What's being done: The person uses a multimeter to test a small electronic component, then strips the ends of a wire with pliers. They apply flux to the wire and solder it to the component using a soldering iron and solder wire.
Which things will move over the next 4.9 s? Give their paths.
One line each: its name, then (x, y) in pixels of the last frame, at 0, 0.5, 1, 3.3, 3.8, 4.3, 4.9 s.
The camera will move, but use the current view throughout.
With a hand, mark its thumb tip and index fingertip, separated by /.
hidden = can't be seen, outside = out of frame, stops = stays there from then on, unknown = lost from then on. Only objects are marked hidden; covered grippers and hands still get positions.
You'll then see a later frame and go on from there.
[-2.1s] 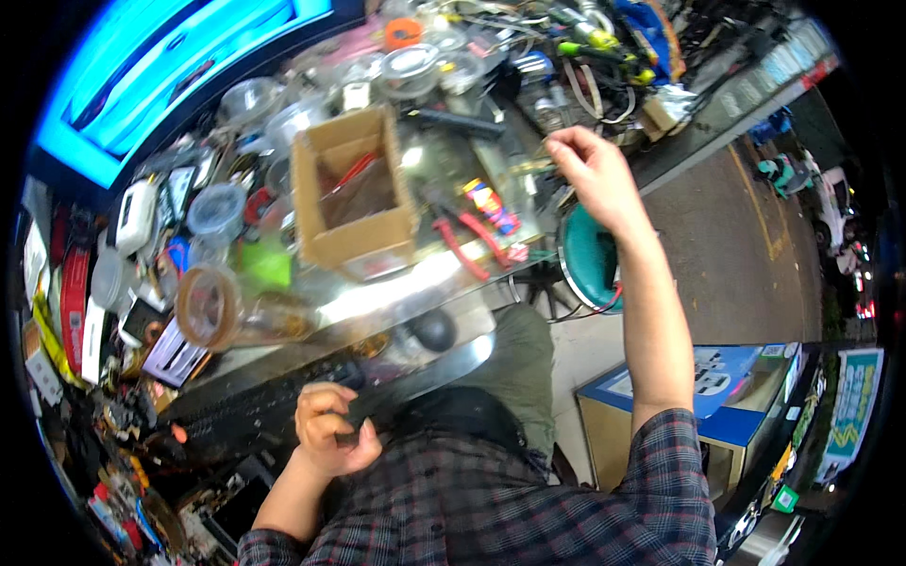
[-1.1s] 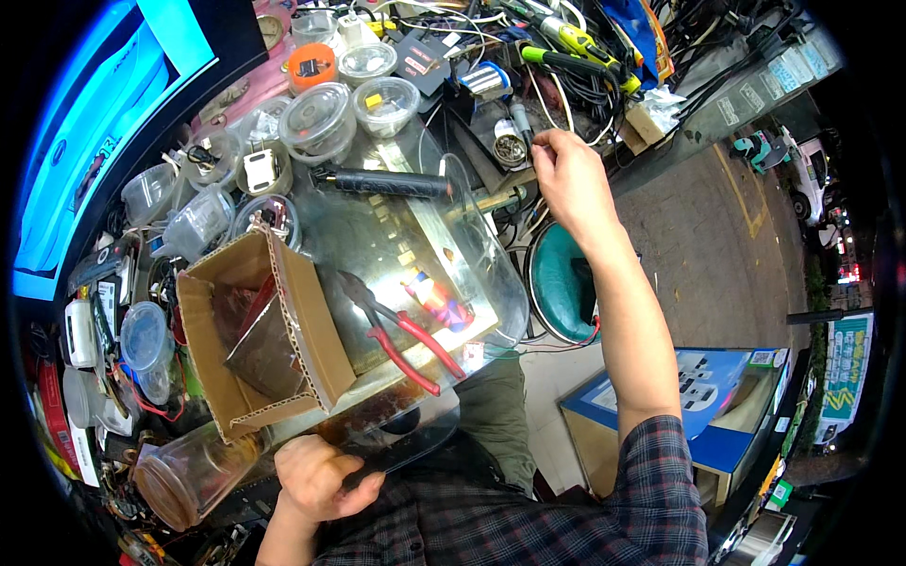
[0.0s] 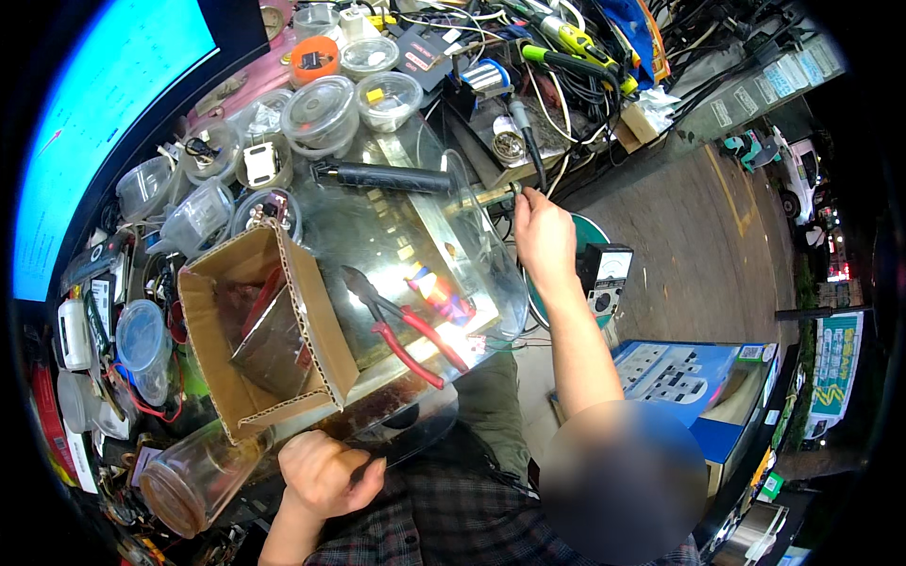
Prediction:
green and black soldering iron: (558, 58) (558, 58) (558, 58) (618, 317) (604, 327) (606, 336) (607, 340)
left hand: (379, 457)/(359, 461) (381, 458)/(361, 458) (500, 506)/(540, 489) (462, 355)/(465, 348) (460, 349)/(469, 342) stops
right hand: (522, 195)/(527, 192) (534, 190)/(531, 200) (512, 492)/(518, 476) (654, 303)/(639, 304) (635, 310)/(616, 315) (638, 320)/(617, 323) (637, 328)/(617, 329)

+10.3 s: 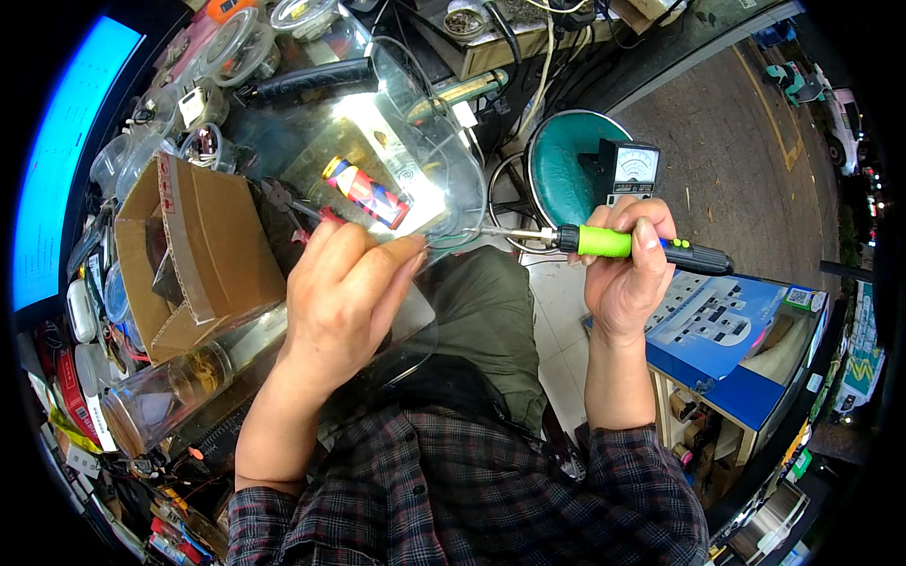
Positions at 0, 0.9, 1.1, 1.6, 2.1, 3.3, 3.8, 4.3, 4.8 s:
green and black soldering iron: (606, 242) (607, 242) (618, 240) (617, 265) (613, 266) (612, 265) (610, 265) (716, 270) (628, 259)
left hand: (408, 262)/(411, 242) (406, 262)/(412, 240) (402, 255)/(408, 235) (405, 265)/(413, 245) (407, 266)/(416, 244) (408, 266)/(417, 244) (409, 268)/(418, 245) (403, 261)/(403, 244) (413, 244)/(421, 234)
right hand: (646, 228)/(620, 227) (652, 226)/(623, 225) (662, 227)/(634, 227) (656, 259)/(636, 249) (648, 261)/(632, 251) (649, 260)/(631, 250) (648, 260)/(629, 251) (748, 339)/(737, 276) (646, 260)/(633, 243)

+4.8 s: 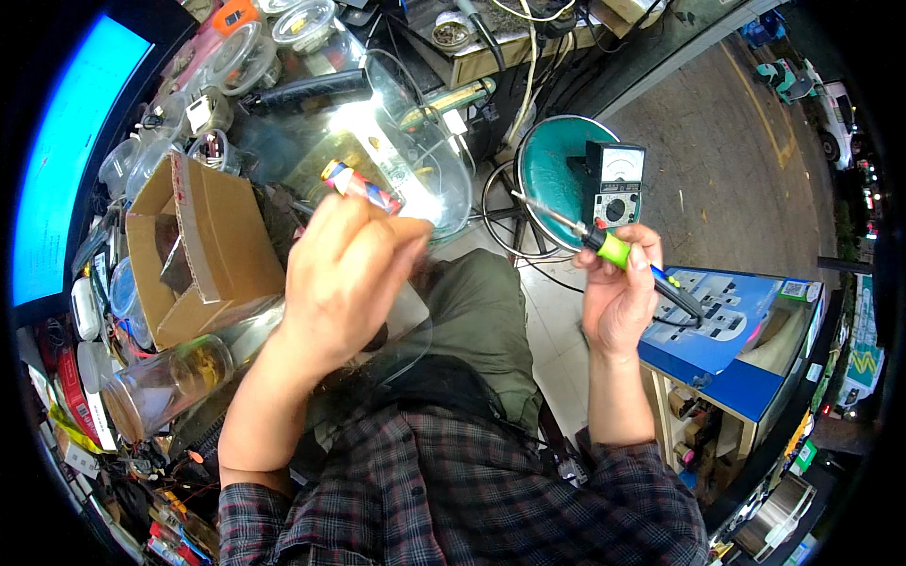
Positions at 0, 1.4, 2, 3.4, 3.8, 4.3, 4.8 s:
green and black soldering iron: (613, 250) (569, 282) (569, 285) (570, 284) (574, 284) (568, 289) (568, 289)
right hand: (631, 251)/(618, 235) (579, 286)/(569, 265) (583, 290)/(568, 268) stops

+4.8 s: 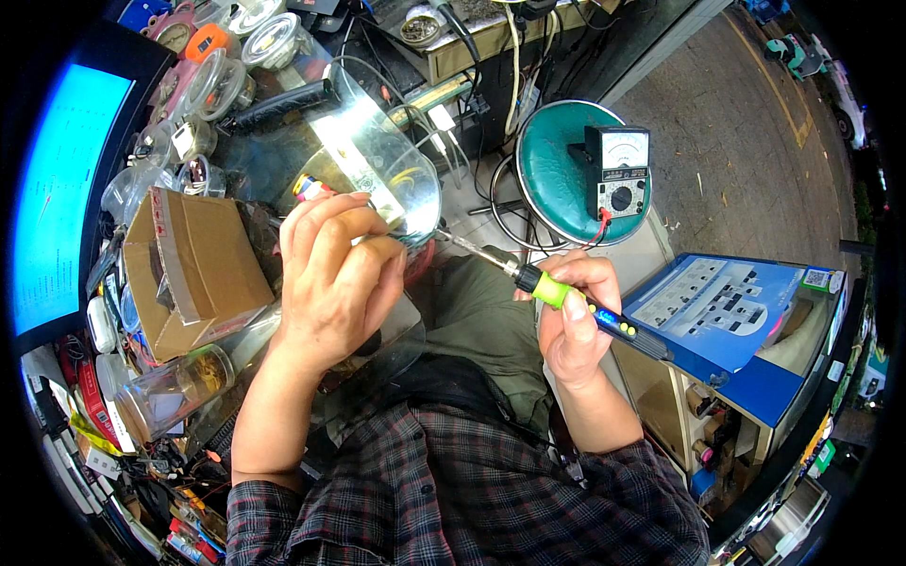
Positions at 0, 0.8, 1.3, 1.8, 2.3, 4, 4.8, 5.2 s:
green and black soldering iron: (555, 291) (554, 290) (559, 289) (531, 331) (526, 340) (519, 362) stops
small red component with green wires: (410, 243) (409, 243) (401, 244) (378, 251) (419, 238) stops
right hand: (567, 297)/(557, 273) (567, 297)/(556, 270) (568, 297)/(562, 272) (514, 338)/(525, 316) (514, 347)/(520, 331) (499, 362)/(507, 358) (503, 362)/(513, 357) unknown

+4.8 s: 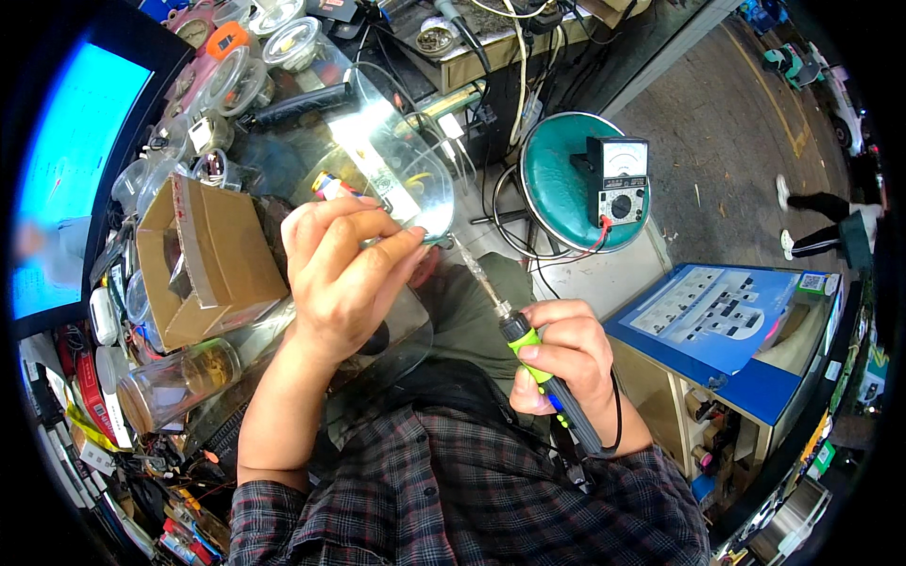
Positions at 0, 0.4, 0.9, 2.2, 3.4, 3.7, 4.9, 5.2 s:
green and black soldering iron: (531, 355) (531, 355) (532, 354) (535, 355) (519, 313) (511, 357) (549, 337) (548, 324)
small red component with green wires: (430, 239) (431, 239) (431, 239) (430, 240) (398, 308) (382, 354) (411, 270) (409, 270)

